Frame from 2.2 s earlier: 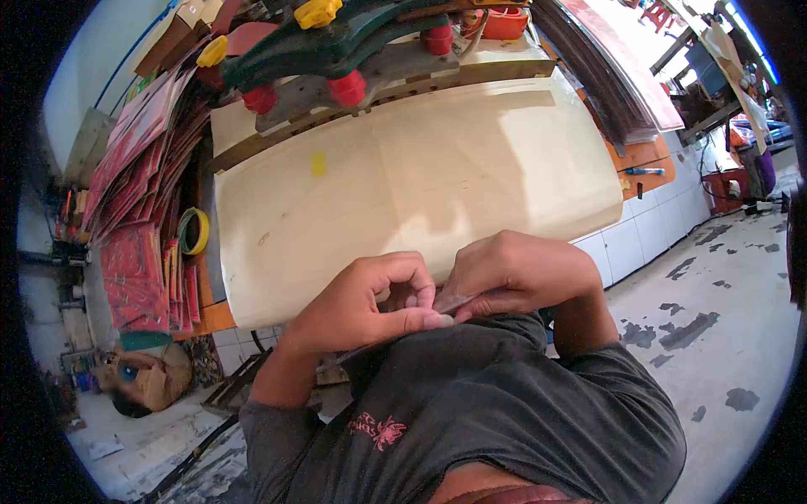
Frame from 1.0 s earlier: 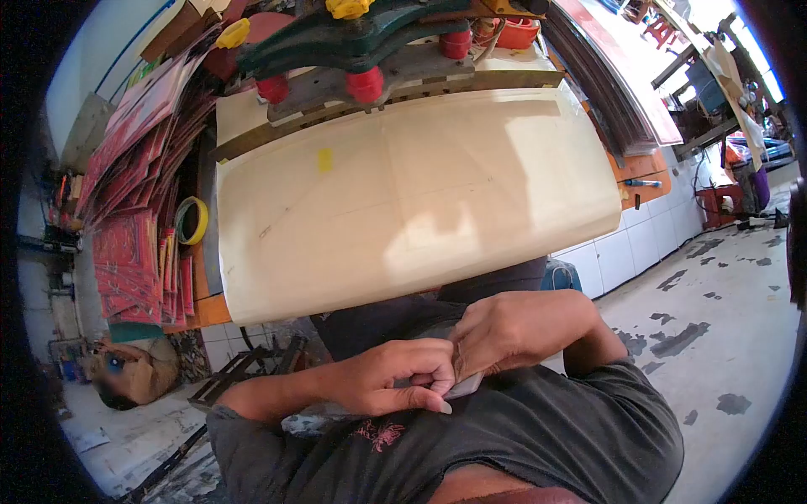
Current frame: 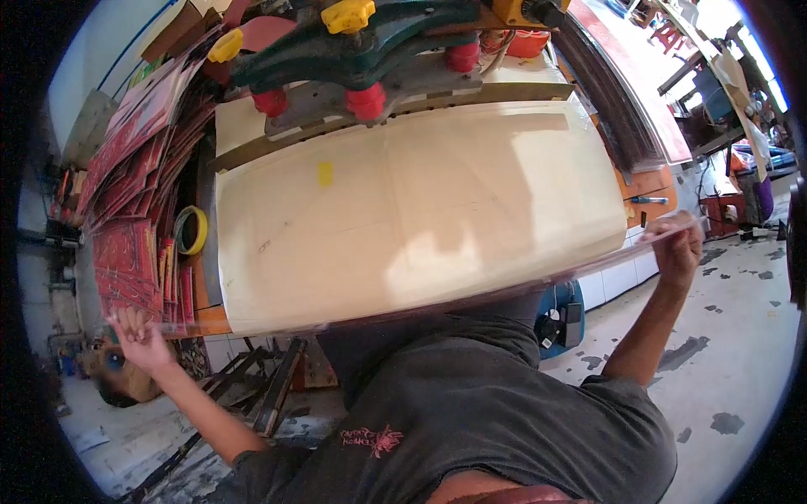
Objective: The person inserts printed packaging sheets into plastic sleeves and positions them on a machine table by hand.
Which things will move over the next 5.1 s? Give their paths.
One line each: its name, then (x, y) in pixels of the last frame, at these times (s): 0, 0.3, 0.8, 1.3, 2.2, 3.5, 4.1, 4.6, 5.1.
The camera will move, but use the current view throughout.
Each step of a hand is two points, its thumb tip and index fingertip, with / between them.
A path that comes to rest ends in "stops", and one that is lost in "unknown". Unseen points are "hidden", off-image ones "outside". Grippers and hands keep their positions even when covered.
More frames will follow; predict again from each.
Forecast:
red printed sheet in clear plastic sleeve: (504, 294) (528, 347) (490, 288) (404, 289) (163, 334) (170, 373) (224, 311) (270, 270) (342, 239)
thin clear plastic trim strip: (233, 329) (206, 369) hidden hidden hidden hidden hidden hidden hidden
left hand: (113, 315)/(121, 329) (121, 373)/(127, 376) (152, 338)/(141, 328) (375, 330)/(363, 305) (150, 350)/(139, 329) (123, 382)/(117, 361) (130, 344)/(132, 323) (162, 302)/(163, 285) (170, 303)/(170, 279)
right hand: (684, 234)/(669, 224) (727, 241)/(717, 234) (660, 199)/(647, 191) (464, 247)/(449, 231) (382, 456)/(351, 440) (369, 395)/(380, 378) (475, 264)/(405, 225) (471, 228)/(447, 216) (610, 177)/(591, 158)

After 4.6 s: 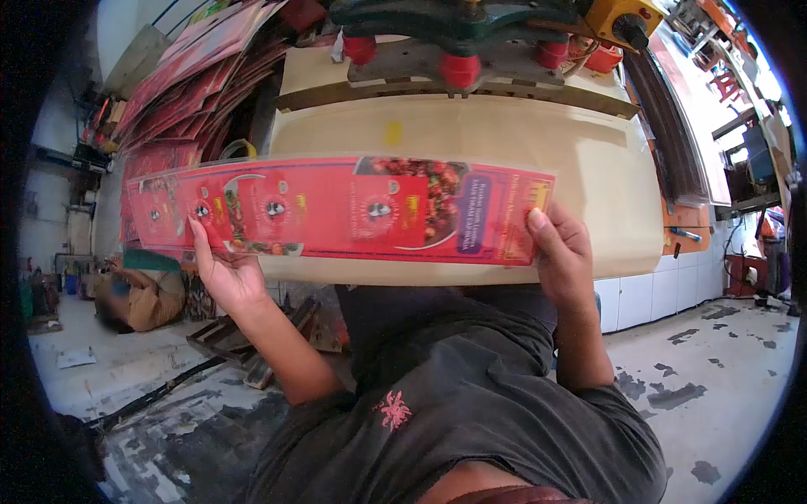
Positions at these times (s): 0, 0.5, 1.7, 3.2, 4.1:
red printed sheet in clear plastic sleeve: (325, 209) (413, 192) (464, 193) (471, 129) (450, 135)
left hand: (193, 225)/(197, 208) (202, 227)/(208, 203) (269, 214)/(270, 210) (292, 139)/(290, 129) (290, 139)/(287, 135)
right hand: (534, 212)/(512, 197) (660, 199)/(646, 178) (651, 209)/(644, 205) (610, 137)/(611, 133) (611, 137)/(613, 131)

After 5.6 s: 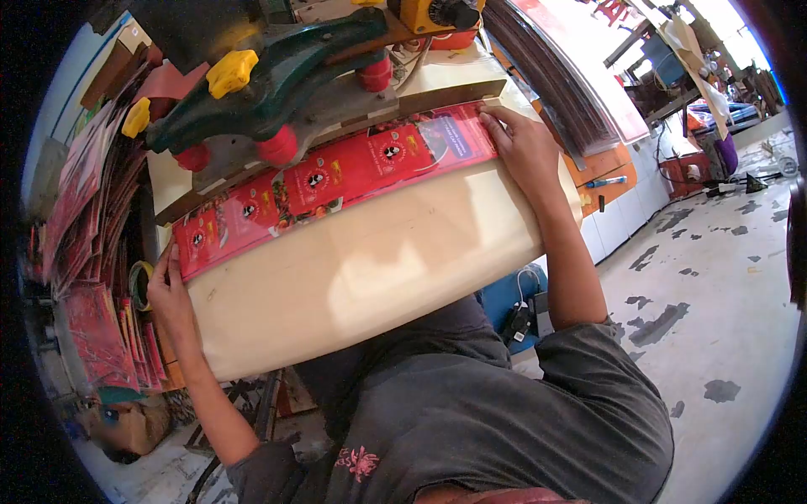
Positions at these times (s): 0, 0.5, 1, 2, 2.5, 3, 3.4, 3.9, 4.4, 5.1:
red printed sheet in clear plastic sleeve: (325, 176) (309, 185) (296, 193) (297, 194) (298, 195) (296, 196) (296, 196) (296, 196) (297, 196) (307, 189)
left hand: (173, 249)/(172, 242) (172, 256)/(170, 250) (177, 265)/(176, 258) stops
right hand: (485, 116)/(485, 111) (490, 125)/(485, 113) (497, 141)/(491, 126) stops

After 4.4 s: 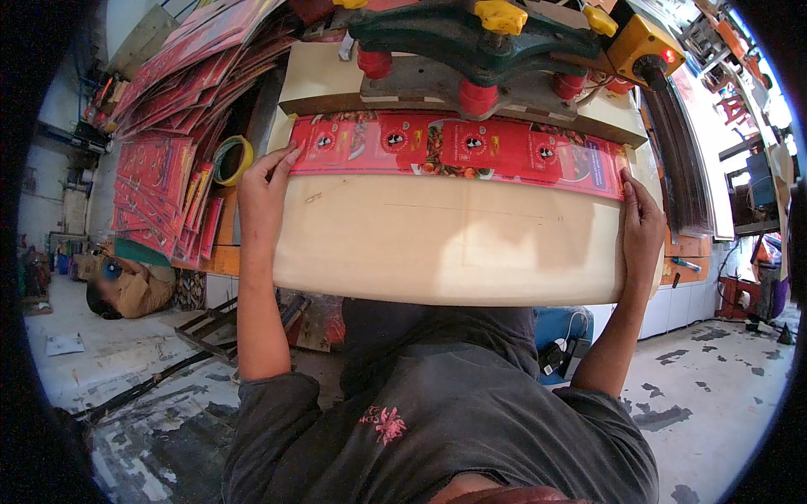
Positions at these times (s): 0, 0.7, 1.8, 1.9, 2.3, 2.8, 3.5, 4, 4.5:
red printed sheet in clear plastic sleeve: (458, 149) (457, 148) (470, 147) (472, 146) (469, 146) (471, 146) (451, 179) (417, 197) (390, 228)
left hand: (294, 154)/(291, 148) (294, 155)/(291, 148) (303, 143)/(299, 128) (308, 142)/(299, 127) (307, 143)/(298, 125) (307, 144)/(296, 125) (253, 180)/(261, 176) (279, 215)/(288, 199) (287, 222)/(292, 206)

